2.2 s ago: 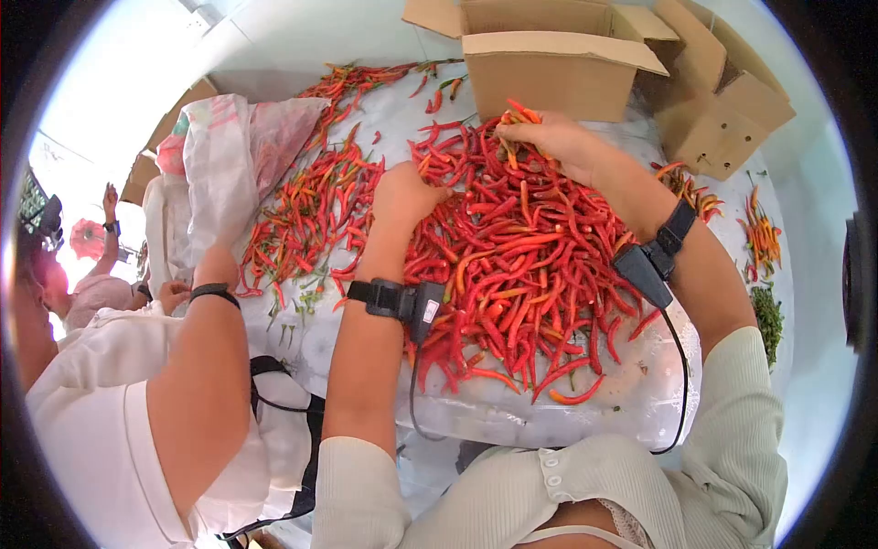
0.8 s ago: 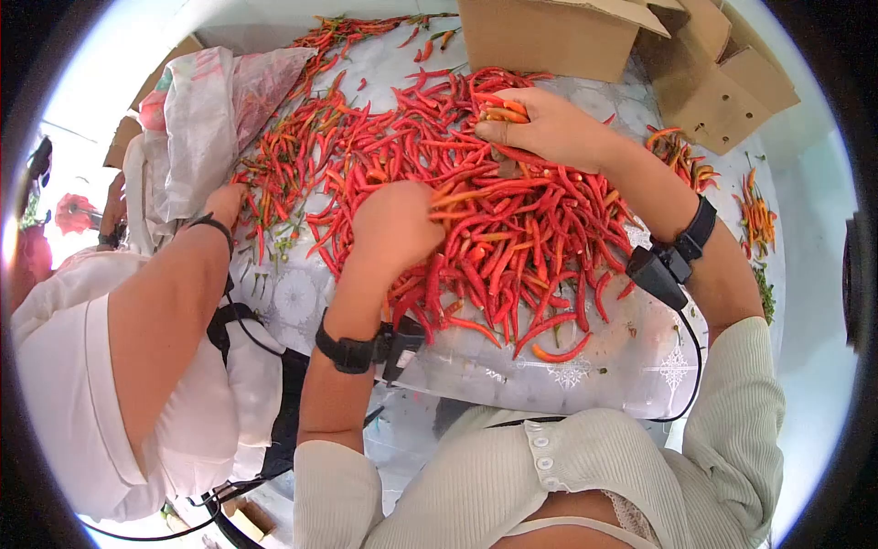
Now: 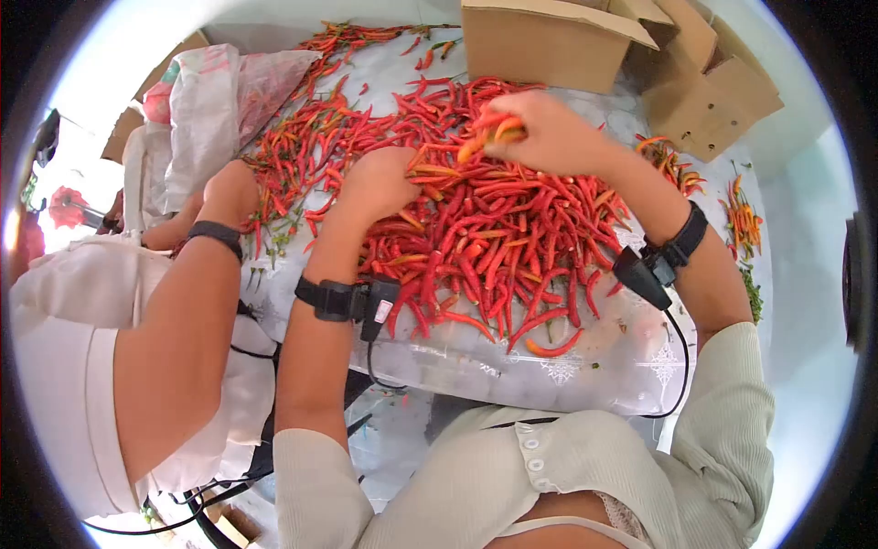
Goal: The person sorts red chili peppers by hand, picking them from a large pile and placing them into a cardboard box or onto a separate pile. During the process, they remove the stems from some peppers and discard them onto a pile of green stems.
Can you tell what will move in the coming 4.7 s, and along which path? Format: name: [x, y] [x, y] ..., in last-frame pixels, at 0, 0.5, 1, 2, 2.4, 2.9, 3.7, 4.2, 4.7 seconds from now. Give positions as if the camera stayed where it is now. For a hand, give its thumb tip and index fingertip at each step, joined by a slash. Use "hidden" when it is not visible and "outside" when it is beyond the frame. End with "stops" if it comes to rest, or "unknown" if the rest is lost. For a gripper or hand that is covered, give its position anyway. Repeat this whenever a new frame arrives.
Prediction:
bunch of orange-red chili peppers: [494, 132] [482, 161] [496, 151] [424, 149] [518, 160] [582, 173] [610, 204] [663, 196] [654, 168]
bunch of orange chili peppers: [428, 174] [369, 146] [395, 237] [342, 267] [343, 237] [348, 238] [516, 167] [614, 182] hidden
left hand: [411, 189]/[412, 169] [384, 159]/[368, 142] [403, 265]/[395, 224] [357, 281]/[347, 260] [357, 257]/[350, 234] [353, 262]/[347, 237] [548, 179]/[537, 166] [633, 201]/[630, 192] [637, 125]/[663, 145]
right hand: [495, 150]/[489, 127] [499, 173]/[492, 155] [511, 163]/[506, 146] [406, 168]/[416, 161] [485, 158]/[499, 168] [553, 170]/[555, 170] [609, 170]/[595, 181] [658, 176]/[644, 171] [641, 175]/[649, 161]

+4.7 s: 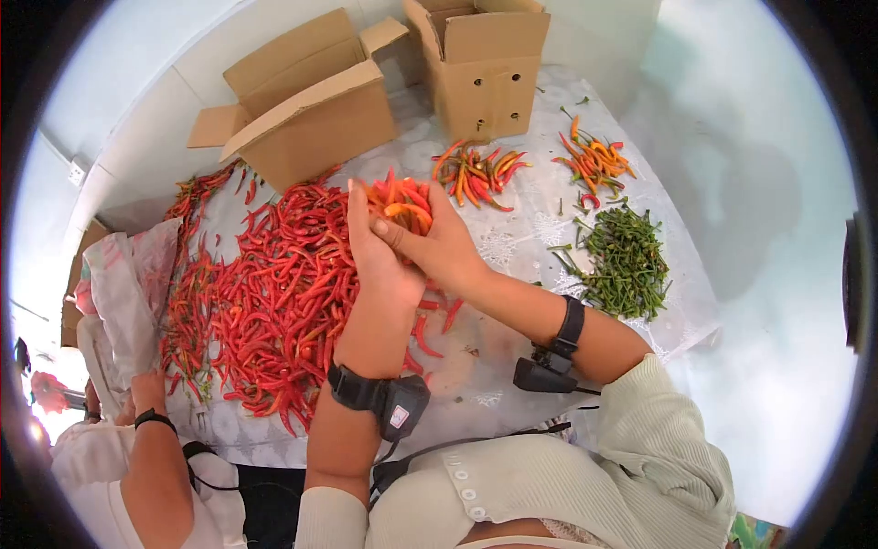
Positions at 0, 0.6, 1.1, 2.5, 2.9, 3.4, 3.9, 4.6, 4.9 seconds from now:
bunch of orange-red chili peppers: [401, 203] [474, 150] [460, 159] [479, 168] stops
handful of orange-red chili peppers: hidden hidden hidden [374, 249] [376, 253] [362, 259] [381, 260] [338, 273] [315, 288]
handful of red and green chili peppers: hidden hidden hidden [412, 274] [461, 228] [421, 281] [475, 233] [409, 290] [433, 243]
left hand: [350, 185]/[393, 178] [396, 170]/[422, 175] [243, 305]/[252, 295] [373, 250]/[360, 243] [374, 268]/[361, 263] [350, 270]/[351, 262] [387, 272]/[373, 265] [340, 282]/[335, 277] [322, 302]/[318, 295]
right hand: [379, 224]/[400, 198] [473, 161]/[483, 128] [468, 167]/[478, 122] [434, 278]/[424, 269] [463, 239]/[464, 231] [429, 296]/[426, 281] [469, 251]/[471, 238] [417, 303]/[415, 286] [430, 262]/[435, 248]

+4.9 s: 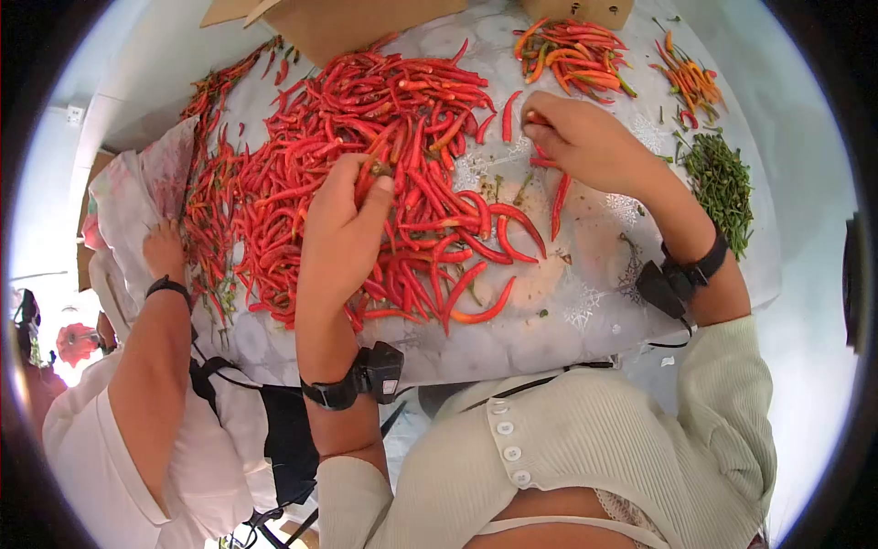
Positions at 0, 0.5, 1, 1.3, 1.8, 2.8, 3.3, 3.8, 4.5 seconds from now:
handful of orange-red chili peppers: [376, 162] [520, 200] [350, 197] [427, 118] [442, 137] [314, 111] [270, 105] [400, 102] hidden
handful of red and green chili peppers: [535, 119] [554, 129] [544, 128] [547, 147] [474, 63] [427, 37] [434, 106] [506, 116] [451, 117]
left hand: [387, 180]/[379, 172] [512, 227]/[496, 209] [370, 216]/[346, 201] [442, 142]/[415, 121] [439, 149]/[422, 148] [337, 100]/[338, 118] [279, 84]/[302, 96] [414, 115]/[394, 110] [366, 105]/[344, 96]
right hand: [531, 142]/[535, 126] [548, 146]/[557, 129] [542, 147]/[549, 125] [547, 170]/[553, 149] [453, 55]/[461, 62] [398, 56]/[422, 59] [430, 139]/[439, 118] [503, 136]/[514, 119] [450, 135]/[459, 127]

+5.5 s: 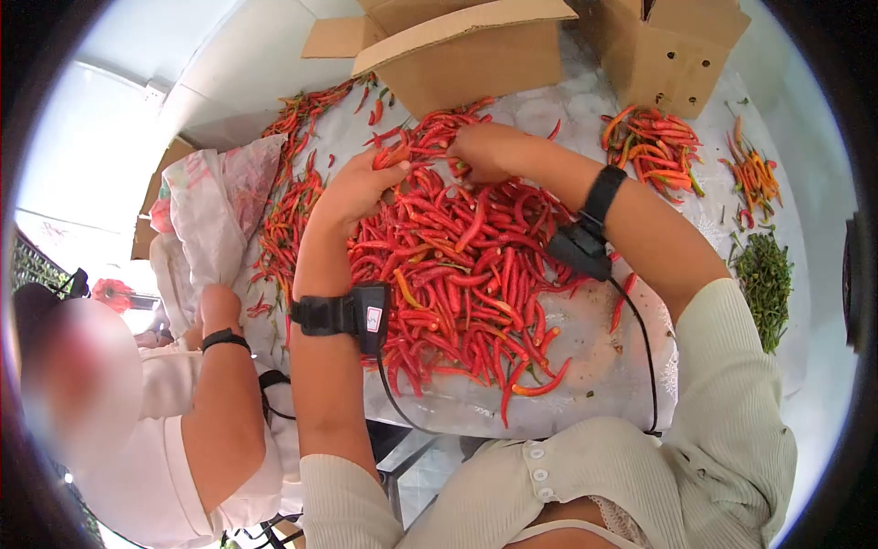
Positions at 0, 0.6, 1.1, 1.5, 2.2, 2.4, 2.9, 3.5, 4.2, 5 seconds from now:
handful of orange-red chili peppers: [390, 155] [427, 151] [398, 123] [439, 126] [496, 124] [519, 153] [404, 170] [430, 238] [390, 250] [393, 270]
handful of red and green chili peppers: [460, 166] [534, 159] [497, 128] [473, 156] [487, 204] [570, 120] [505, 171] [503, 179] [487, 174] [554, 312]
left hand: [410, 162]/[405, 171] [444, 167]/[438, 174] [416, 140]/[409, 139] [450, 145]/[433, 138] [509, 141]/[499, 129] [524, 167]/[509, 150] [415, 183]/[403, 176] [436, 256]/[422, 238] [412, 259]/[396, 255] [412, 286]/[401, 275]
right hand: [471, 186]/[463, 170] [521, 193]/[529, 187] [488, 153]/[498, 147] [482, 178]/[483, 162] [483, 224]/[492, 210] [551, 138]/[561, 130] [506, 195]/[514, 177] [488, 204]/[497, 181] [470, 197]/[478, 192] [566, 346]/[554, 327]

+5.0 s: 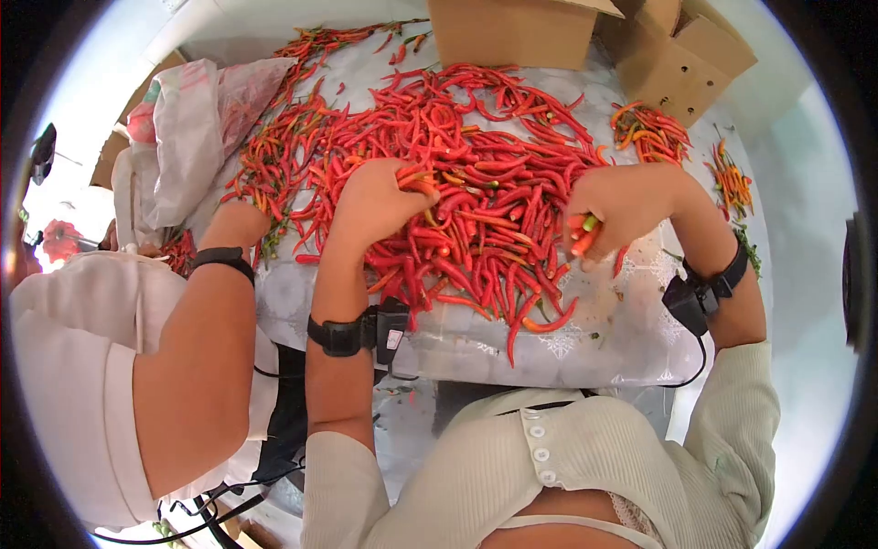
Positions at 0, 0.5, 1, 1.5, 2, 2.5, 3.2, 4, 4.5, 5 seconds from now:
handful of orange-red chili peppers: [416, 178] [344, 176] [430, 162] [374, 153] [376, 143] [440, 179] [394, 140] [365, 181] [356, 284] [322, 250]
handful of red and green chili peppers: [584, 232] [485, 179] [467, 148] [514, 120] [464, 203] [478, 183] [486, 112] [493, 133] [492, 133] [482, 196]
left hand: [435, 196]/[420, 188] [362, 173]/[362, 171] [439, 176]/[416, 169] [394, 164]/[378, 159] [401, 149]/[383, 150] [436, 190]/[416, 176] [403, 151]/[392, 127] [384, 187]/[373, 171] [373, 292]/[358, 269] [346, 247]/[332, 232]
right hand: [596, 266]/[582, 249] [492, 203]/[492, 182] [469, 163]/[480, 146] [509, 150]/[518, 152] [477, 210]/[468, 196] [481, 190]/[484, 177] [488, 128]/[486, 113] [492, 149]/[495, 134] [488, 147]/[492, 133] [498, 203]/[485, 192]

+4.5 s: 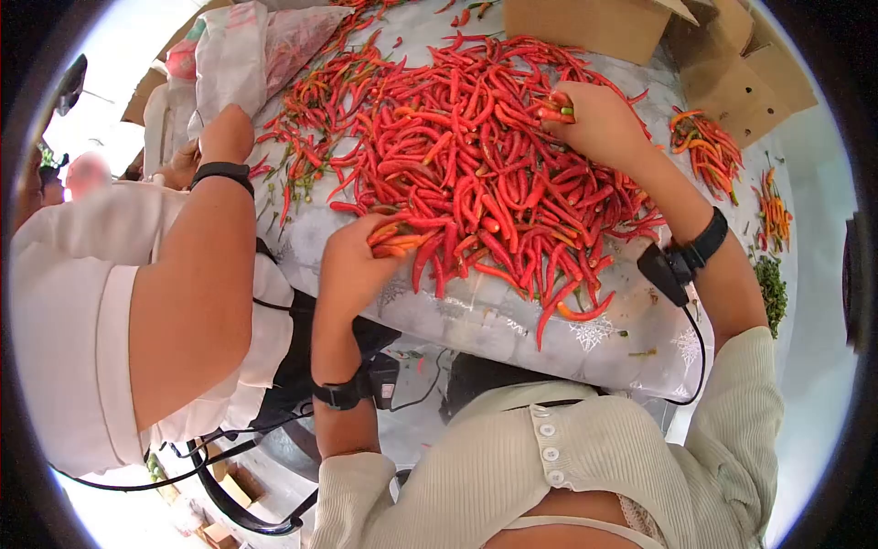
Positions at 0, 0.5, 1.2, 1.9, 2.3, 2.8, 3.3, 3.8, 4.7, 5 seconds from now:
handful of orange-red chili peppers: [392, 239] [364, 197] [377, 222] [461, 221] [539, 172] [414, 124] [492, 191] [375, 161] [456, 213] [372, 113]
handful of red and green chili peppers: [556, 108] [538, 170] [589, 101] [559, 226] [660, 230] [573, 309] [620, 180] [472, 167] [434, 108] [503, 135]
left hand: [408, 250]/[397, 224] [390, 198]/[377, 180] [403, 223]/[390, 211] [472, 232]/[451, 211] [541, 190]/[524, 161] [448, 146]/[414, 122] [493, 203]/[465, 181] [399, 171]/[392, 164] [457, 217]/[452, 191] [390, 119]/[375, 104]
right hand: [550, 122]/[555, 109] [553, 180]/[541, 166] [559, 111]/[563, 100] [573, 232]/[573, 215] [641, 249]/[653, 230] [589, 313]/[584, 295] [601, 191]/[622, 175] [499, 177]/[488, 160] [448, 115]/[444, 103] [519, 146]/[507, 135]

